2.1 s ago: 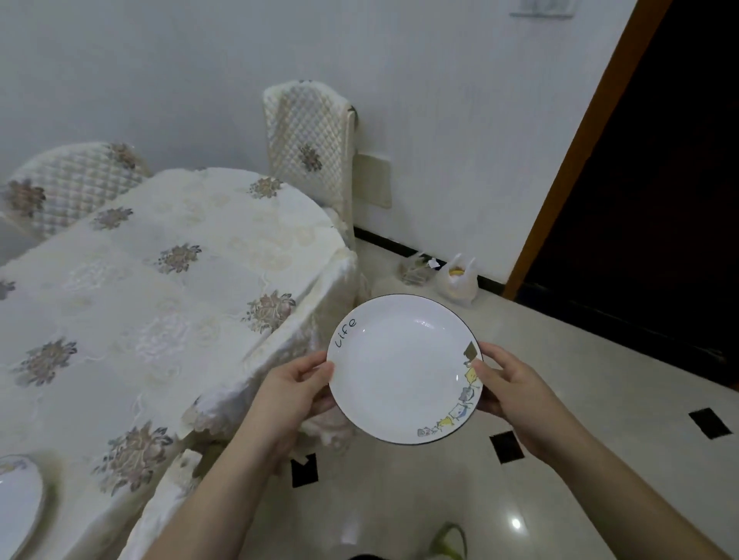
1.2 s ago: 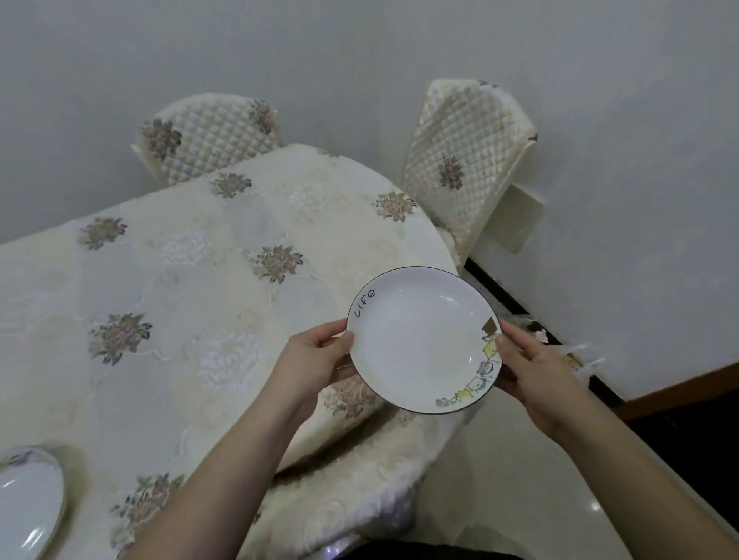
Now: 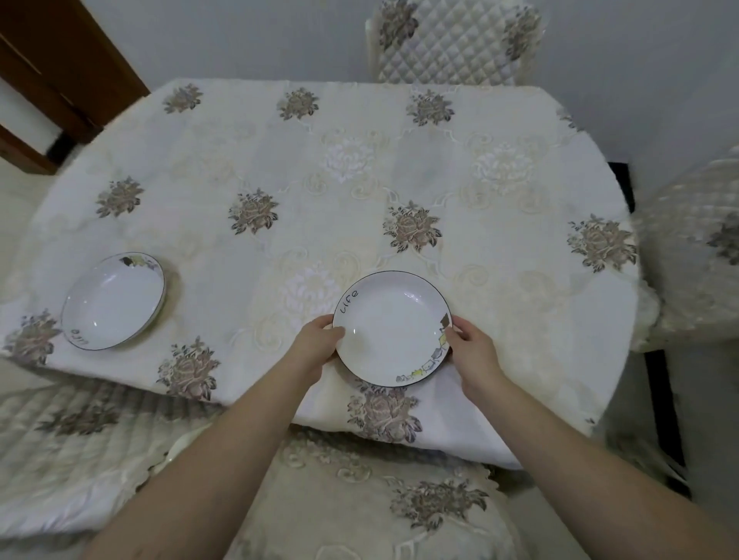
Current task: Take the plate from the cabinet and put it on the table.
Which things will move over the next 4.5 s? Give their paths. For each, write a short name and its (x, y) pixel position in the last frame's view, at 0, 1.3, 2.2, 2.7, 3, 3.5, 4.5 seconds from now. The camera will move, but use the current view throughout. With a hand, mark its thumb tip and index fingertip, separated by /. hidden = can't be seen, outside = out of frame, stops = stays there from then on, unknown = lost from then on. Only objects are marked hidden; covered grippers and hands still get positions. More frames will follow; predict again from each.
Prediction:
left hand: (342, 334)/(344, 322) (326, 351)/(320, 338) outside outside outside outside outside
right hand: (446, 331)/(442, 316) (457, 342)/(451, 343) outside/(263, 508) outside outside outside outside

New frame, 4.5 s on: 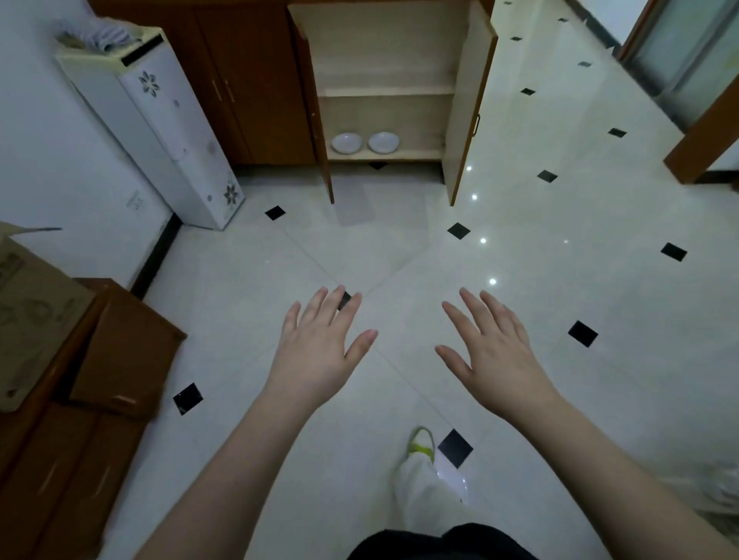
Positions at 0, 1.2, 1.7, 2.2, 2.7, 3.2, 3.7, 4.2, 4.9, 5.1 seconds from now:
left hand: (374, 329)/(359, 292) (332, 118)/(326, 110) (379, 76)/(374, 71) (380, 48)/(372, 45) (370, 40)/(364, 44) (379, 66)/(376, 68) (381, 116)/(378, 111) (377, 142)/(372, 139) (373, 150)/(374, 151) (374, 151)/(374, 149)
right hand: (442, 343)/(449, 307) (367, 117)/(375, 115) (405, 89)/(412, 92) (402, 56)/(406, 59) (387, 38)/(393, 42) (391, 70)/(394, 74) (392, 113)/(394, 111) (391, 143)/(394, 139) (397, 145)/(398, 143) (399, 146)/(398, 147)

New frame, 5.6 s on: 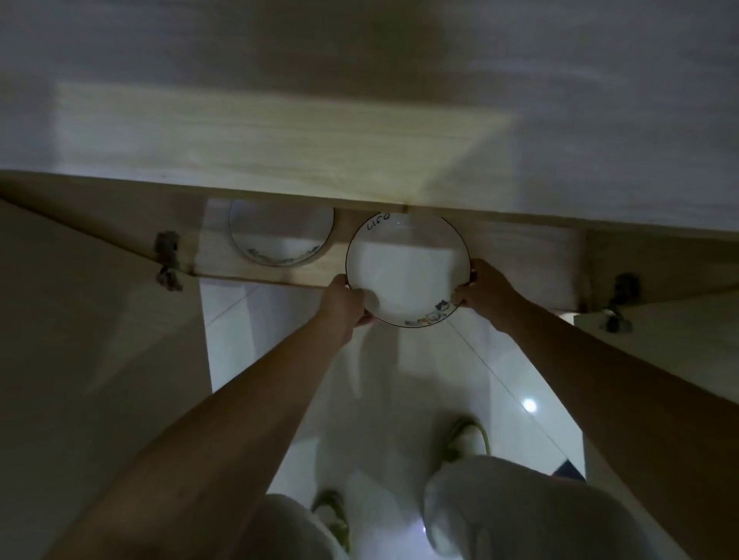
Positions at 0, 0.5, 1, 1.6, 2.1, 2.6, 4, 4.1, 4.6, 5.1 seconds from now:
white plate with cartoon cats: (408, 268) (426, 337) hidden hidden hidden hidden hidden hidden hidden hidden
left hand: (363, 299)/(363, 283) (355, 383)/(364, 356) unknown
right hand: (454, 293)/(457, 273) (502, 373)/(500, 334) unknown

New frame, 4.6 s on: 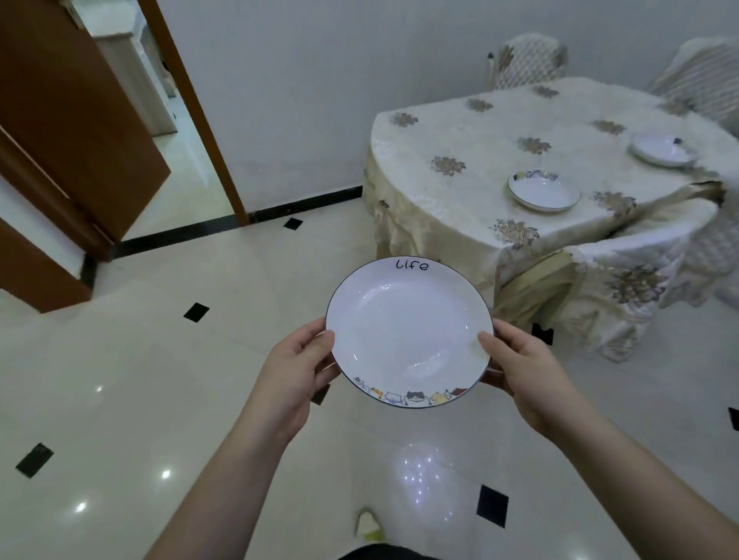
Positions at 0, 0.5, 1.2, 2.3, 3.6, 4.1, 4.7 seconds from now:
white plate with cartoon cats: (409, 331) (389, 227) (350, 143) (333, 74) (363, 47) (408, 48) (447, 65)
left hand: (334, 335)/(345, 317) (333, 232)/(342, 220) (307, 153)/(313, 146) (304, 72)/(310, 69) (347, 44)/(354, 44) (398, 46)/(405, 47) (453, 58)/(459, 61)
right hand: (479, 334)/(459, 323) (445, 225)/(428, 220) (392, 131)/(379, 132) (361, 73)/(356, 67) (382, 49)/(382, 44) (420, 49)/(423, 44) (440, 71)/(449, 71)

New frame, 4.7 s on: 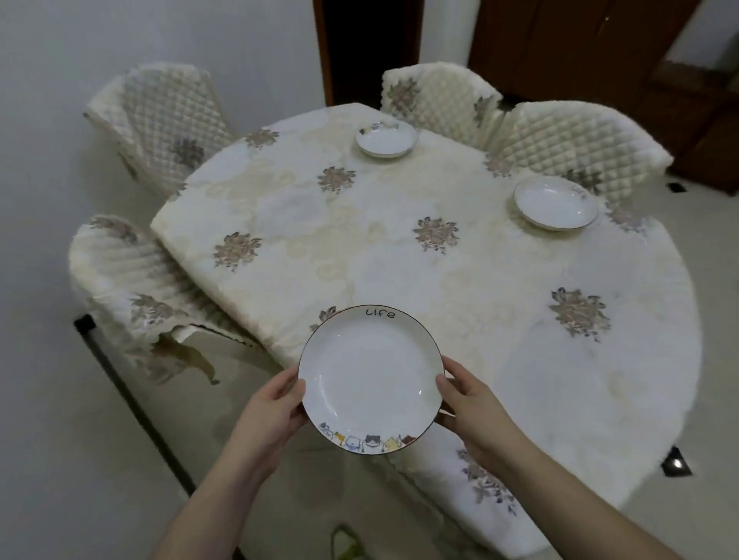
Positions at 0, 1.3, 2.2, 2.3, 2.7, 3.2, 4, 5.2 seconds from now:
white plate with cartoon cats: (371, 379) (449, 368) (451, 369) (451, 368) (450, 369) (450, 369) (450, 369) hidden
left hand: (307, 383)/(314, 365) (396, 360)/(400, 351) (396, 358)/(398, 357) (397, 359)/(397, 360) (399, 365)/(401, 367) (391, 383)/(381, 369) outside outside
right hand: (438, 374)/(425, 355) (506, 382)/(495, 376) (504, 385)/(500, 381) (504, 385)/(500, 379) (520, 395)/(508, 397) (507, 459)/(499, 449) outside outside

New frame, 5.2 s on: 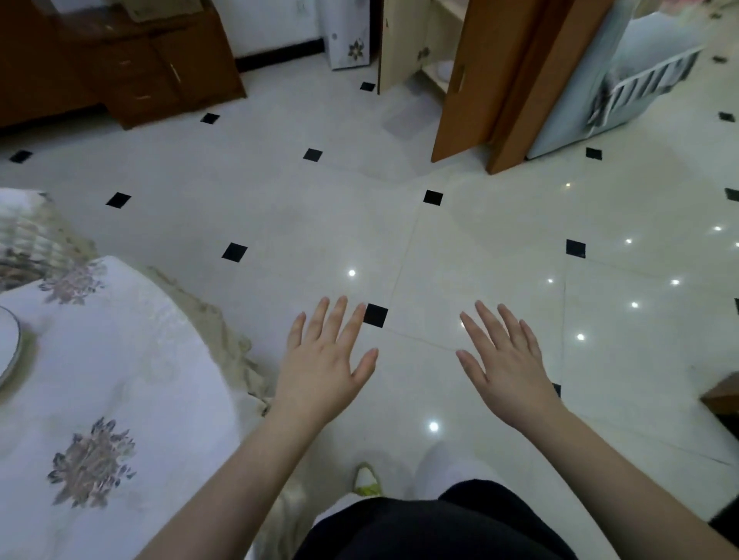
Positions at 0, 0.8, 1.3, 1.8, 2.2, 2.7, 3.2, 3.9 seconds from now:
left hand: (369, 350)/(354, 313) (392, 172)/(381, 146) (334, 68)/(327, 58) (368, 5)/outside outside outside outside outside
right hand: (463, 346)/(465, 316) (418, 161)/(418, 154) (369, 74)/(376, 72) (394, 20)/(400, 24) outside outside outside outside

